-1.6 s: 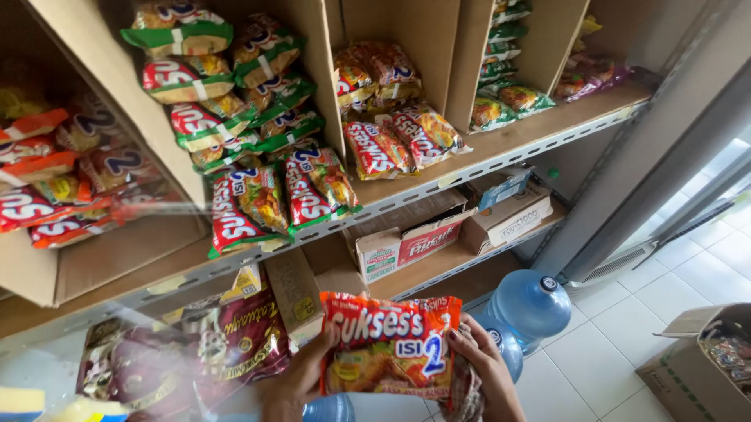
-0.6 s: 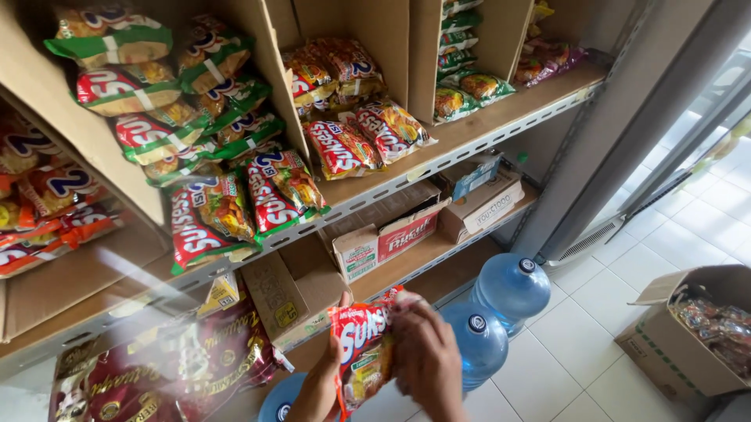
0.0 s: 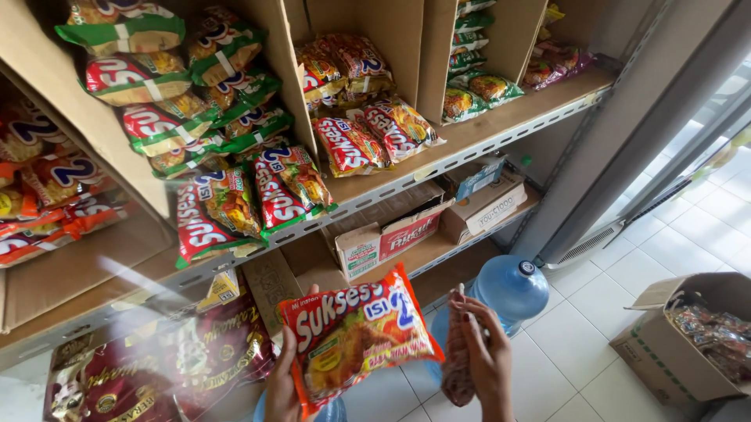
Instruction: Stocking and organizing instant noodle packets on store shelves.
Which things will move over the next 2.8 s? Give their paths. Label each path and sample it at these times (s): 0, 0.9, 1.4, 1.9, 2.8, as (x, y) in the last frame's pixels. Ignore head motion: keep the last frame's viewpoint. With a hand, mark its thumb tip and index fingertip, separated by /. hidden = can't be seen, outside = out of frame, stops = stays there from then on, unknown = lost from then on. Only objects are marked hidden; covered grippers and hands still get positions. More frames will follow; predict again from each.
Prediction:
orange Sukses's noodle packet: (358, 336) (384, 337) (402, 343) (373, 310) (337, 303)
red and white checked cloth: (458, 354) (408, 295) (436, 240) (424, 299) (382, 333)
left hand: (281, 325)/(311, 295) (314, 320)/(315, 298) (400, 387)/(393, 324) (387, 341)/(368, 303) (343, 336)/(316, 311)
right hand: (468, 318)/(459, 307) (418, 340)/(403, 320) (424, 293)/(424, 267) (417, 335)/(416, 319) (384, 372)/(380, 357)

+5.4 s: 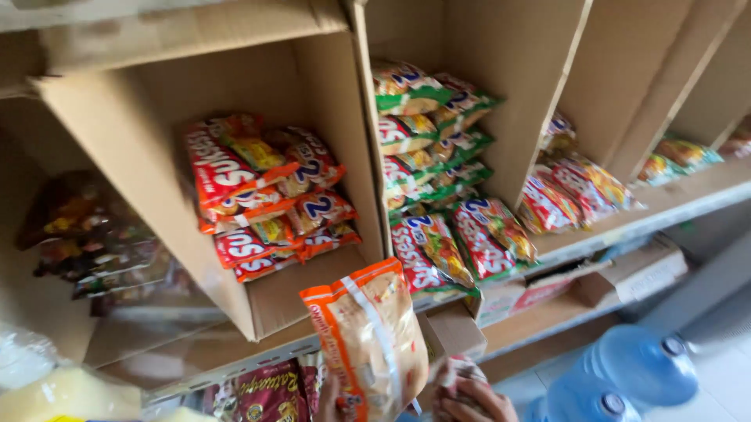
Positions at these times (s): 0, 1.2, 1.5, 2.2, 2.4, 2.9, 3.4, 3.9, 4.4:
orange Sukses's noodle packet: (370, 340) (412, 359) (418, 348) (343, 249) (284, 196) (284, 155) (281, 142) (281, 157) (281, 157)
red and white checked cloth: (455, 377) (478, 420) outside (327, 349) (310, 298) (344, 243) (365, 208) (347, 321) outside
left hand: (348, 401)/(370, 385) (424, 396)/(375, 358) (413, 379)/(353, 331) (265, 212)/(248, 169) (271, 220)/(240, 172) (262, 218)/(240, 174) (263, 222)/(235, 171) (284, 215)/(290, 154) outside
right hand: (451, 412)/(447, 398) outside/(476, 387) (431, 412)/(463, 382) (350, 303)/(403, 267) (330, 247)/(338, 215) (310, 181)/(297, 139) (309, 168)/(296, 129) (336, 340)/(355, 287) outside

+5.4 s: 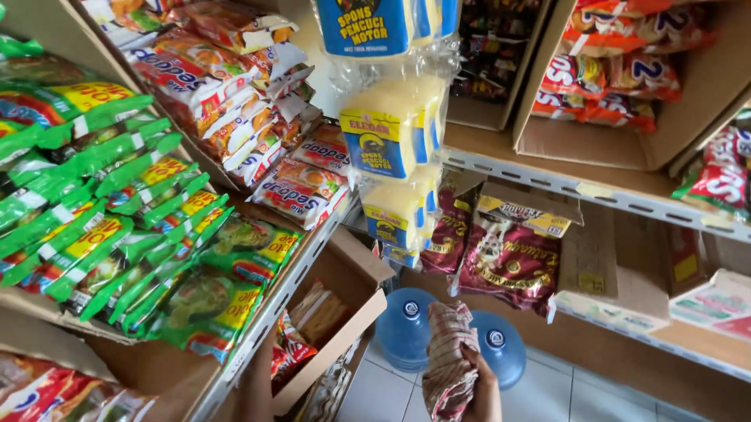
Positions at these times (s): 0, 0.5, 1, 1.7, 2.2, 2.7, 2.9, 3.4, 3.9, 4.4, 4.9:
red and white checked cloth: (449, 358) (437, 364) (382, 373) outside outside outside outside outside (740, 330) (682, 304) (655, 337)
orange Sukses's noodle packet: (289, 349) (294, 340) (312, 328) (448, 368) outside (719, 397) outside (684, 354) (704, 294) (642, 265) (583, 280)
left hand: (263, 311)/(257, 304) (279, 324)/(273, 313) (287, 331)/(280, 319) (421, 296)/(431, 299) (575, 344)/(573, 330) (615, 314)/(605, 314) (654, 327)/(689, 343) (685, 311)/(730, 341) (732, 302)/(717, 274) (618, 261)/(607, 241) (544, 278)/(564, 266)
right hand: (468, 347)/(446, 337) (454, 356)/(451, 336) (390, 355)/(398, 332) (503, 406)/(505, 397) outside outside outside outside (728, 346)/outside (683, 332)/(698, 304) (674, 354)/(682, 335)

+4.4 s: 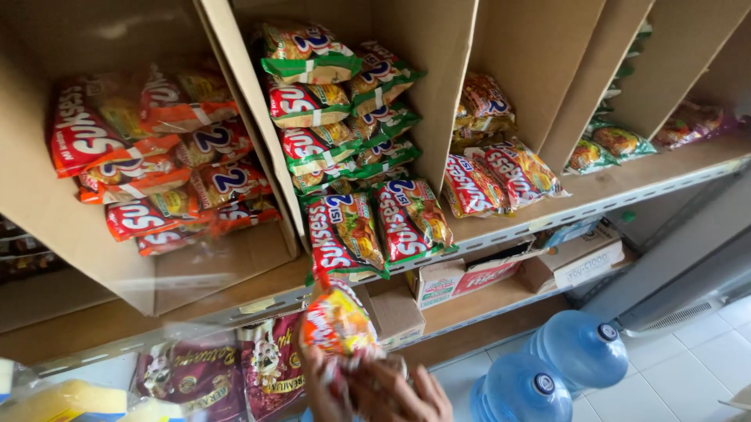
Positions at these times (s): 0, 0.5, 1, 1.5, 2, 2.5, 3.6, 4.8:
red and white checked cloth: (352, 375) (362, 408) (370, 384) (387, 364) (442, 375) (444, 390) (407, 412) (490, 402)
orange Sukses's noodle packet: (338, 328) (320, 357) (364, 366) (380, 377) (372, 373) (365, 370) hidden (406, 377)
left hand: (310, 347)/(310, 318) (281, 388)/(302, 353) (331, 382)/(356, 353) (346, 387)/(375, 368) unknown
right hand: (368, 397)/(358, 372) (385, 408)/(375, 393) (403, 398)/(389, 380) (406, 394)/(400, 363) (453, 404)/(443, 379) (466, 412)/(447, 384) outside/(403, 411) (476, 379)/(476, 363)

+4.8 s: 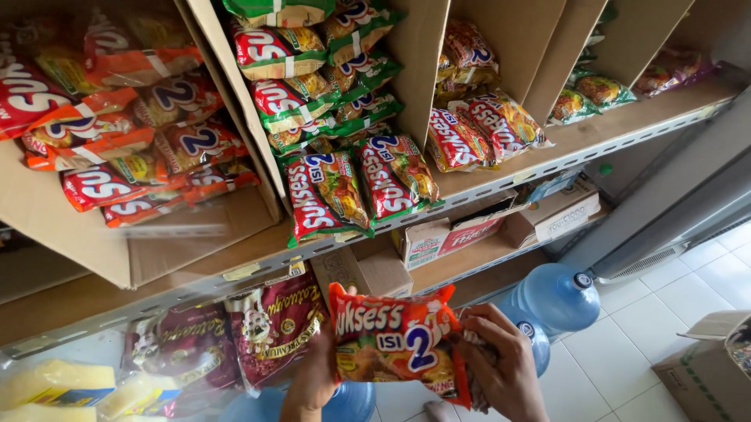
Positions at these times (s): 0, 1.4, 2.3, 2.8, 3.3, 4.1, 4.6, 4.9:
red and white checked cloth: (479, 361) (392, 320) (374, 378) (384, 347) (438, 292) (381, 349) (473, 366) (474, 370)
orange Sukses's noodle packet: (395, 343) (418, 317) (395, 312) (409, 307) (405, 327) (397, 318) (385, 353) (395, 352)
left hand: (306, 330)/(353, 303) (373, 329)/(385, 296) (328, 333)/(344, 304) (348, 357)/(372, 321) (365, 345)/(395, 304) (335, 338)/(360, 300) (313, 329)/(337, 306) (344, 330)/(364, 305)
right hand: (464, 340)/(464, 325) (403, 352)/(397, 323) (410, 375)/(417, 359) (406, 364)/(399, 345) (442, 319)/(444, 297) (407, 368)/(403, 345) (451, 339)/(449, 323) (458, 348)/(457, 337)

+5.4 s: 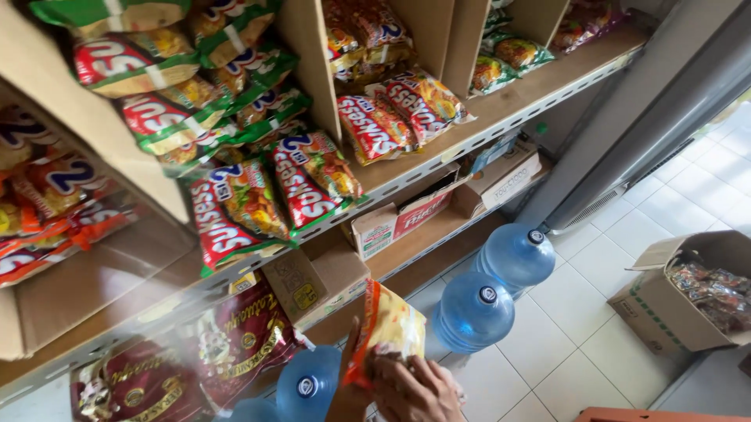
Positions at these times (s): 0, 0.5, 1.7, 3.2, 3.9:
red and white checked cloth: (381, 404) (437, 328) (547, 271) (570, 265) (595, 238)
orange Sukses's noodle packet: (385, 335) hidden (498, 287) (503, 243) (511, 263)
right hand: (386, 385)/(387, 364) (453, 355)/(452, 336) (550, 295)/(562, 272) (548, 274)/(562, 261) (575, 264)/(577, 247)

